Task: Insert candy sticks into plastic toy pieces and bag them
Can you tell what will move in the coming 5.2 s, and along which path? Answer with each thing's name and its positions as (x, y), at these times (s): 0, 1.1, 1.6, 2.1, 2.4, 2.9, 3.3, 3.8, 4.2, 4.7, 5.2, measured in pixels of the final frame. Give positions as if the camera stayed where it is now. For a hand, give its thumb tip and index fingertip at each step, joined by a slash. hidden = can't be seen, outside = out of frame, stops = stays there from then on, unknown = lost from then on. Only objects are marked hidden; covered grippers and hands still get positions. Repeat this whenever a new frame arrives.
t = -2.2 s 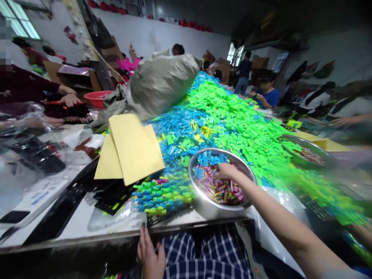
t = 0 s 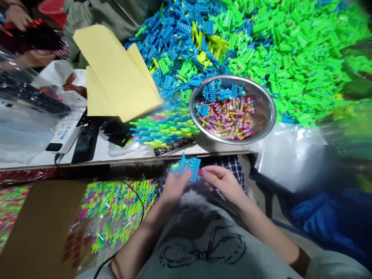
blue plastic toy piece: (189, 167) (192, 165) (186, 156) (128, 157) (140, 155) hidden hidden hidden hidden hidden hidden
pink and yellow candy stick: (202, 172) (202, 171) (195, 169) (145, 158) (153, 154) hidden hidden hidden hidden hidden hidden
left hand: (191, 169)/(191, 175) (196, 169)/(195, 176) (193, 173)/(191, 171) (148, 159)/(149, 157) (151, 156)/(153, 156) (154, 156)/(157, 155) (152, 157)/(154, 155) (150, 128)/(147, 113) (152, 123)/(153, 111) (115, 149)/(99, 140) (122, 146)/(103, 139)
right hand: (204, 174)/(201, 170) (204, 175)/(198, 173) (196, 165)/(193, 170) (188, 178)/(187, 176) (188, 192)/(184, 182) (190, 196)/(187, 182) (191, 201)/(187, 188) (165, 130)/(164, 102) (149, 129)/(150, 108) (217, 142)/(212, 129) (209, 155)/(203, 145)

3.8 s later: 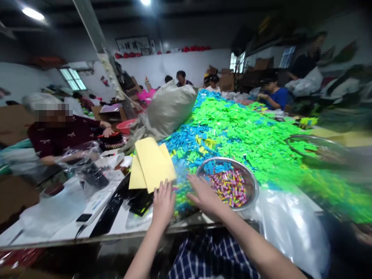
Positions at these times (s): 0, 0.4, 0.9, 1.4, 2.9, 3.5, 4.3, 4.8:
yellow plastic toy piece: hidden hidden hidden hidden (157, 197) (212, 190) (236, 175) (236, 175)
left hand: (175, 195)/(174, 184) (177, 191)/(178, 183) (142, 214)/(133, 206) (148, 212)/(136, 205) (151, 195)/(151, 193) (202, 212)/(205, 207) (149, 212)/(141, 212) (145, 196)/(146, 200)
right hand: (187, 196)/(187, 179) (176, 195)/(177, 181) (221, 205)/(216, 195) (217, 218)/(211, 208) (225, 233)/(220, 226) (206, 202)/(199, 202) (234, 197)/(232, 185) (237, 214)/(233, 203)

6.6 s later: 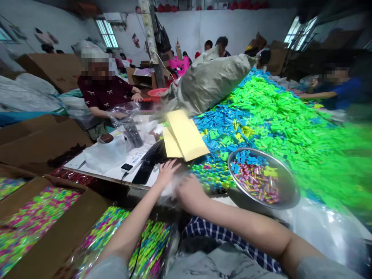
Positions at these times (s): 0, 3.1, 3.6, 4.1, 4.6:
clear plastic bag: (172, 194) (224, 240) (230, 233) (251, 234) (239, 230)
left hand: (172, 172)/(181, 164) (217, 221)/(217, 224) (217, 219)/(214, 222) (230, 243)/(224, 220) (226, 222)/(226, 230)
right hand: (179, 197)/(180, 196) (258, 242)/(243, 219) (258, 227)/(257, 212) (282, 217)/(279, 219) (258, 244)/(259, 218)

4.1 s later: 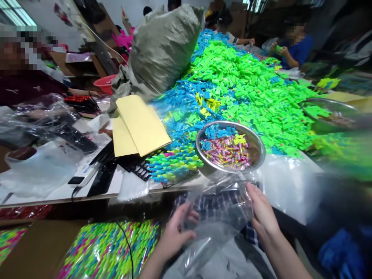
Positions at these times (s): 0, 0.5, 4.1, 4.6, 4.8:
black rack of assembled colorful toys: (174, 164) (174, 164) (179, 182) stops
clear plastic bag: (218, 213) (208, 212) hidden hidden (77, 276)
left hand: (194, 233)/(193, 207) (195, 209)/(198, 215) unknown
right hand: (246, 184)/(245, 187) (226, 220)/(223, 194) (204, 197)/(203, 198) unknown

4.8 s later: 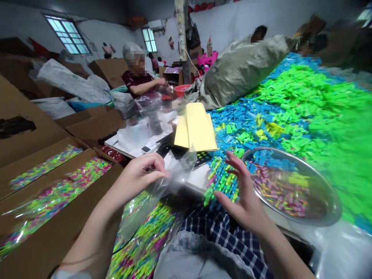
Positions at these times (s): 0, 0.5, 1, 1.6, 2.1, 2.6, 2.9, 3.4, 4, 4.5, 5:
clear plastic bag: (163, 198) (188, 190) (223, 178) (217, 175) (221, 178) (221, 173) (221, 171) (223, 162) (212, 146) (210, 143) hidden
left hand: (168, 173)/(163, 176) (162, 117)/(162, 117) (220, 204)/(216, 173) (225, 208)/(226, 200) (218, 205)/(208, 204) (200, 189)/(205, 191) (221, 203)/(213, 176) (194, 166)/(198, 167) (191, 145)/(187, 137) (193, 150)/(190, 141) (202, 140)/(201, 132)
right hand: (219, 194)/(229, 160) (235, 200)/(231, 208) (251, 182)/(246, 187) (246, 184)/(235, 191) (245, 192)/(259, 186) (240, 195)/(238, 194) (236, 183)/(241, 190) (246, 179)/(250, 184) (244, 145)/(241, 142) (237, 133)/(233, 130) unknown

